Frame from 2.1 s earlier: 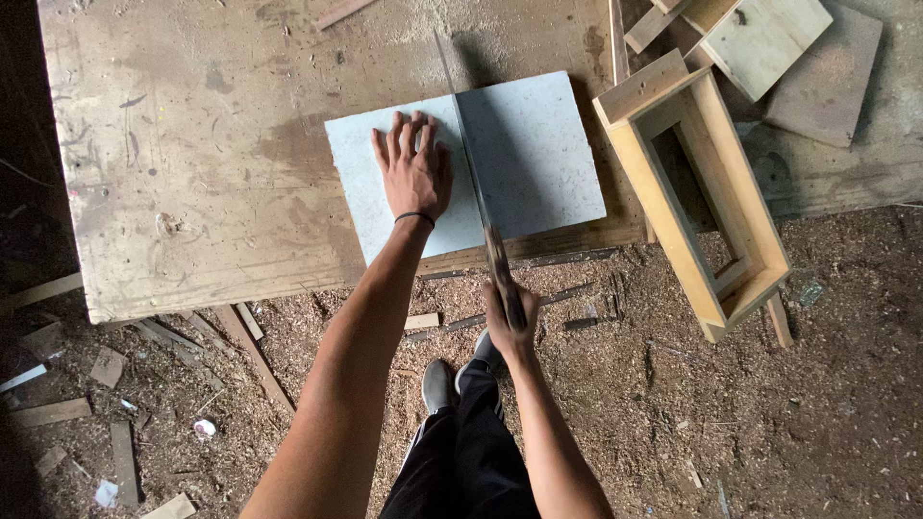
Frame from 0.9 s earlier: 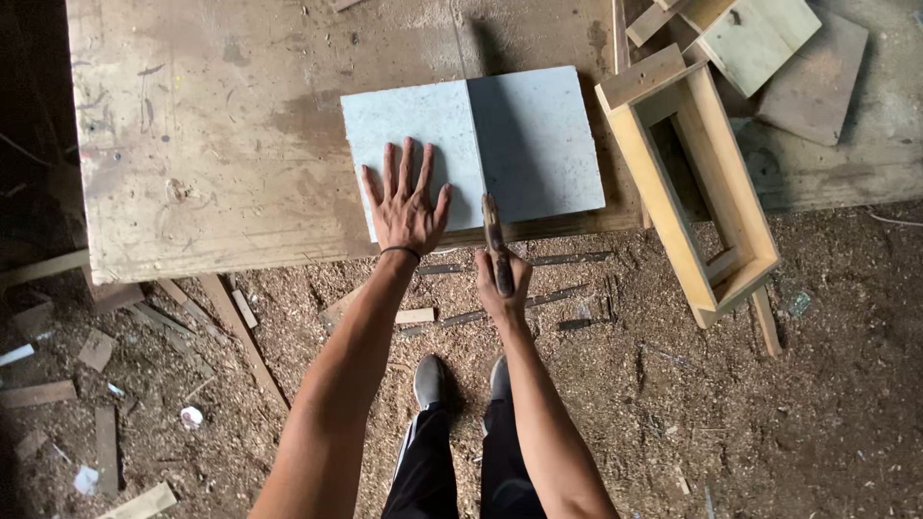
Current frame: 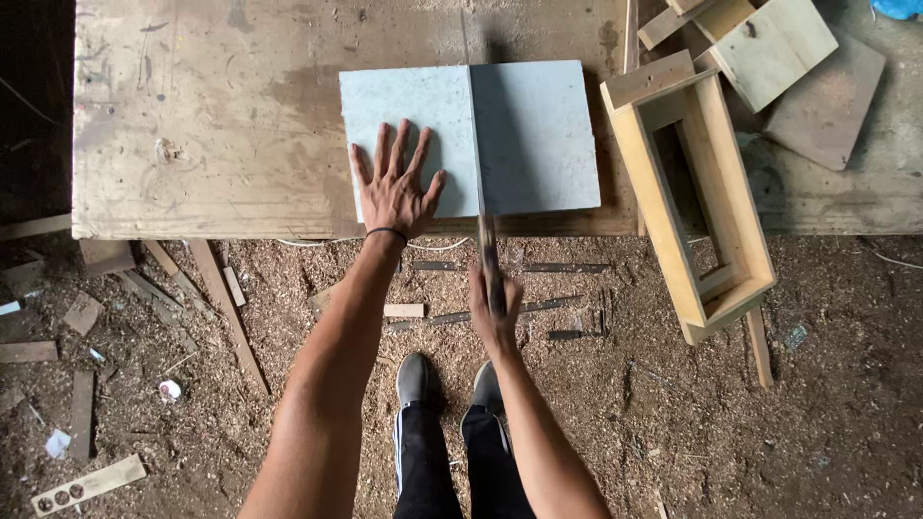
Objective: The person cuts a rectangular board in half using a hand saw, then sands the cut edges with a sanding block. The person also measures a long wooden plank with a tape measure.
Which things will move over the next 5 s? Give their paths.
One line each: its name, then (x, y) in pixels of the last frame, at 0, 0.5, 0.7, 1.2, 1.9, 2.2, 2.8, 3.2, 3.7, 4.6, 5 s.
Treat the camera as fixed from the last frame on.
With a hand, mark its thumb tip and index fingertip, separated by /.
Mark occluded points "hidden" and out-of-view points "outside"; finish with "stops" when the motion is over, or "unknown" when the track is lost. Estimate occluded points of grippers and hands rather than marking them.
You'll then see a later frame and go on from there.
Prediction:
hand saw with wooden handle: (479, 180) (486, 209) (479, 168) (479, 200) (485, 202) (477, 175) (489, 212) (483, 220) (488, 216) (493, 186) (496, 148)
pale blue board, larger half: (411, 143) (411, 144) (409, 140) (404, 142) (406, 136) (406, 140) (407, 129) (413, 132) (414, 125) (411, 118) (411, 95)
pale blue board, smaller half: (534, 137) (533, 131) (534, 126) (529, 129) (527, 114) (526, 118) (529, 109) (538, 122) (538, 110) (534, 95) (535, 60)
left hand: (443, 172)/(428, 125) (445, 170)/(424, 124) (446, 173)/(425, 127) (445, 171)/(422, 124) (448, 171)/(423, 124) (448, 174)/(422, 125) (448, 168)/(421, 118) (457, 170)/(428, 118) (456, 162)/(430, 114) (454, 154)/(425, 114) (448, 125)/(425, 100)
right hand: (475, 269)/(471, 276) (491, 295)/(486, 293) (477, 255)/(479, 270) (477, 290)/(478, 307) (490, 292)/(487, 298) (480, 262)/(484, 282) (492, 296)/(489, 295) (482, 301)/(478, 309) (489, 301)/(485, 308) (485, 295)/(504, 288) (500, 259)/(518, 267)

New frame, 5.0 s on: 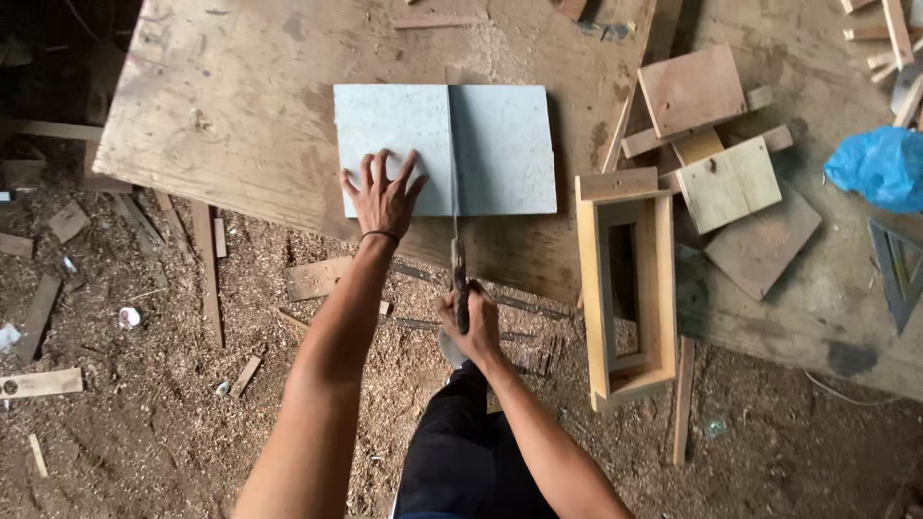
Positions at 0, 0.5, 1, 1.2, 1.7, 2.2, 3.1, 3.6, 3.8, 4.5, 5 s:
hand saw with wooden handle: (456, 209) (464, 154) (469, 154) (469, 154) (468, 170) (460, 172) (440, 185) (447, 134) (452, 125) (458, 149) (461, 149)
pale blue board, larger half: (395, 150) (398, 98) (402, 96) (400, 98) (399, 81) stops
pale blue board, smaller half: (503, 150) (507, 85) (506, 80) (500, 77) (498, 69) (497, 68) (491, 61) (495, 66) stops
left hand: (423, 177)/(411, 150) (454, 270)/(455, 241) (504, 228)/(496, 232) (505, 222)/(497, 232) (501, 248)/(499, 245) (479, 243)/(477, 240) (457, 277)/(460, 280) (468, 211)/(469, 219) (471, 204)/(471, 211) (480, 227)/(477, 224) (484, 230)/(481, 228)
right hand: (432, 300)/(447, 309) (468, 273)/(473, 252) (487, 88)/(489, 47) (476, 89)/(481, 44) (478, 80)/(475, 41) (475, 79)/(473, 41) (469, 78)/(471, 38) (474, 79)/(470, 34) (473, 80)/(470, 34) (471, 80)/(467, 36) (466, 33)/(472, 6)

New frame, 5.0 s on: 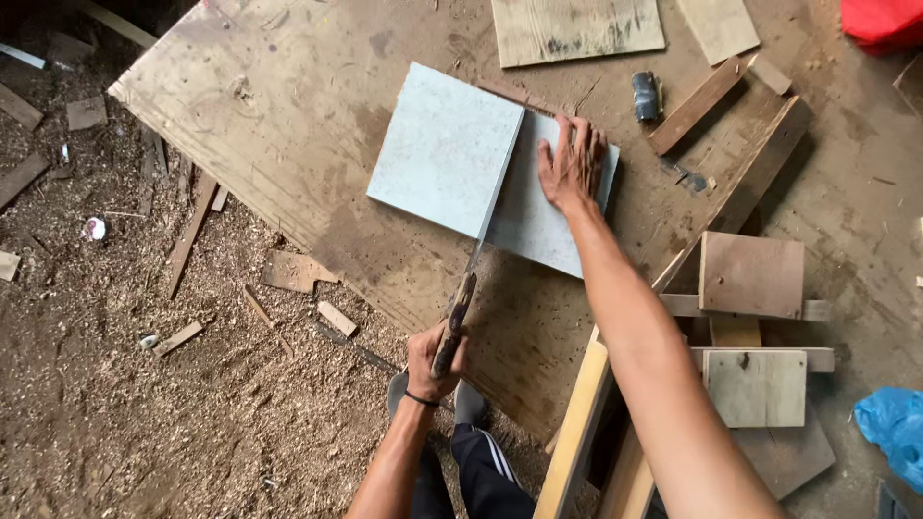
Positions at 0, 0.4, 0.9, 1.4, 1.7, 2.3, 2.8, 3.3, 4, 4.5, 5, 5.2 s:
hand saw with wooden handle: (480, 245) (494, 200) (472, 247) (462, 269) (454, 286) (481, 210) (488, 198) (490, 184) (467, 234) (468, 232) (470, 233) (479, 210)
pale blue board, larger half: (446, 150) (446, 148) (446, 130) (445, 139) (445, 142) (444, 138) (441, 138) (440, 137) (446, 123) (450, 124) (448, 129) (447, 132)
left hand: (463, 336)/(460, 333) (479, 297)/(474, 293) (454, 340)/(452, 342) (442, 365)/(440, 366) (433, 386)/(433, 387) (460, 306)/(460, 304) (468, 292)/(466, 291) (473, 273)/(462, 285) (445, 324)/(445, 318) (441, 310)/(433, 319) (443, 318)/(439, 324) (452, 291)/(446, 298)
right hand: (541, 136)/(559, 113) (543, 131)/(558, 114) (546, 126)/(560, 110) (541, 125)/(556, 111) (540, 127)/(556, 112) (539, 123)/(559, 107) (541, 125)/(557, 108) (539, 131)/(552, 114) (543, 117)/(563, 99) (546, 122)/(562, 105) stops

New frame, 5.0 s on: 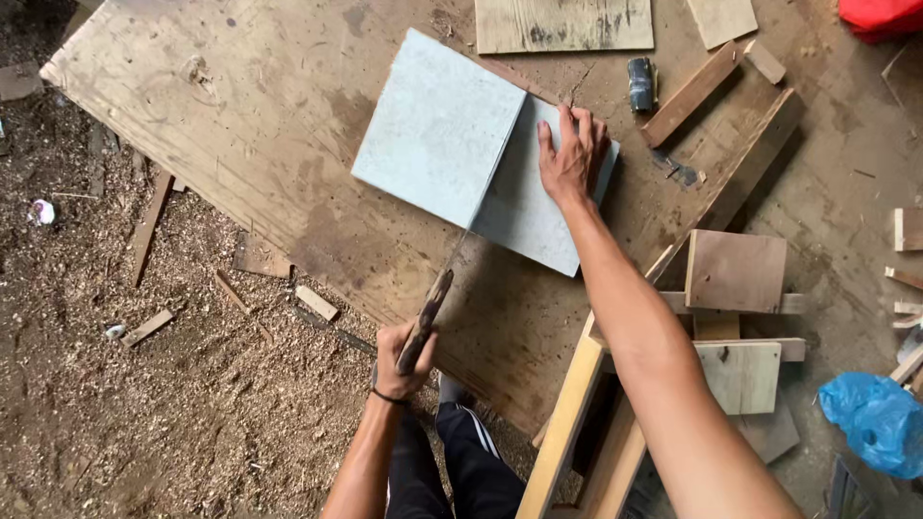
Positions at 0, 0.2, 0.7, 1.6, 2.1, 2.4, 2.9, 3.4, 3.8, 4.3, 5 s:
hand saw with wooden handle: (463, 242) (473, 218) (464, 231) (457, 226) (461, 231) (443, 256) (447, 260) (450, 235) (404, 289) (417, 297) (441, 257)
pale blue board, larger half: (438, 128) (437, 132) (437, 136) (438, 148) (419, 173) (418, 173) (422, 180) (419, 161) (418, 164) (414, 186) (409, 190)
pale blue board, smaller half: (545, 185) (545, 189) (541, 198) (523, 232) (513, 248) (513, 246) (515, 256) (514, 241) (505, 244) (505, 264) (501, 267)
left hand: (436, 332)/(432, 338) (445, 303)/(438, 310) (432, 321)/(431, 321) (408, 302)/(403, 311) (418, 314)/(412, 321) (408, 331)/(402, 339) (404, 345)/(393, 358) (401, 325)/(388, 339) (359, 366)/(351, 378) (375, 384)/(371, 394) (398, 336)/(389, 347)
right hand: (541, 126)/(560, 107) (541, 131)/(557, 112) (540, 140)/(558, 124) (533, 170)/(553, 157) (520, 186)/(538, 170) (521, 186)/(538, 172) (522, 186)/(540, 175) (521, 181)/(539, 170) (516, 183)/(537, 172) (511, 203)/(530, 189) (510, 201)/(526, 190)

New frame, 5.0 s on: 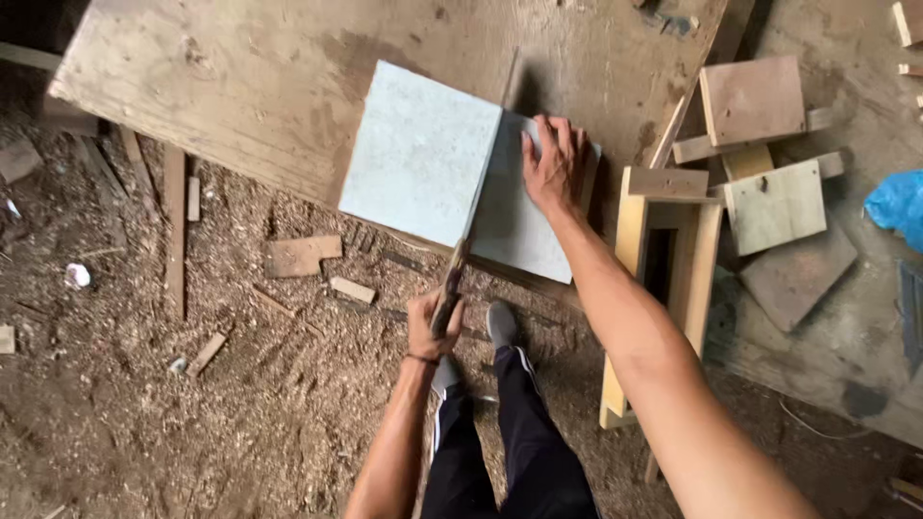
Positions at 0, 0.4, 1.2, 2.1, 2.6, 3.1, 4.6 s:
hand saw with wooden handle: (475, 206) (466, 196) (450, 219) (457, 215) (461, 195) (493, 65) outside
pale blue board, larger half: (420, 154) (419, 122) (424, 112) (400, 137) stops
pale blue board, smaller half: (535, 196) (532, 176) (522, 184) (536, 190) (544, 184) (584, 130) (579, 80)
left hand: (460, 295)/(454, 308) (448, 291)/(440, 305) (423, 306)/(420, 314) (439, 306)/(437, 318) (440, 285)/(435, 290) (460, 178)/(454, 180) (537, 25)/outside
right hand: (524, 127)/(536, 111) (529, 117)/(543, 99) (536, 113)/(552, 96) (530, 121)/(543, 105) (529, 126)/(543, 107) (533, 103)/(549, 87) (548, 37)/(554, 29)

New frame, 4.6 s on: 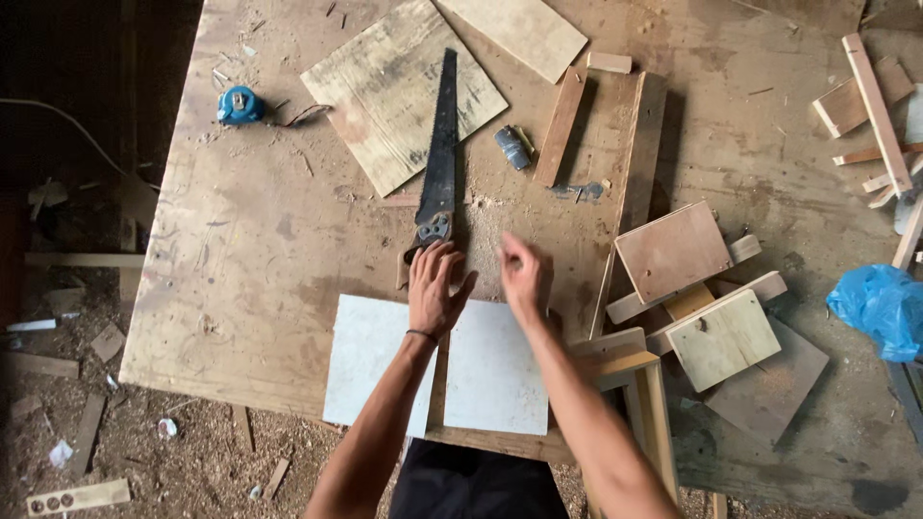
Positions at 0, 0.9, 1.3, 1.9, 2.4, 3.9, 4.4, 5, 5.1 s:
hand saw with wooden handle: (438, 173) (429, 200) stops
pale blue board, larger half: (378, 365) (389, 372) (382, 369) (393, 371) (408, 345) (481, 388) (540, 383) (567, 397) (573, 396)
small dark sanding block: (513, 147) (482, 270) (427, 378) (428, 389) (440, 392) (590, 390) (640, 482) (683, 397) (637, 432)
left hand: (474, 276)/(459, 254) (390, 318)/(335, 292) (379, 396)/(303, 366) (351, 372)/(345, 364) (363, 336)/(369, 328) (442, 363)/(446, 367) (505, 372)/(507, 379) (533, 385)/(532, 380) (537, 390)/(538, 380)
right hand: (496, 246)/(502, 232) (474, 273)/(500, 270) (426, 378)/(430, 357) (426, 388)/(430, 367) (430, 383)/(436, 355) (572, 378)/(565, 354) (611, 453)/(602, 435) (653, 393)/(644, 364) (616, 430)/(604, 406)

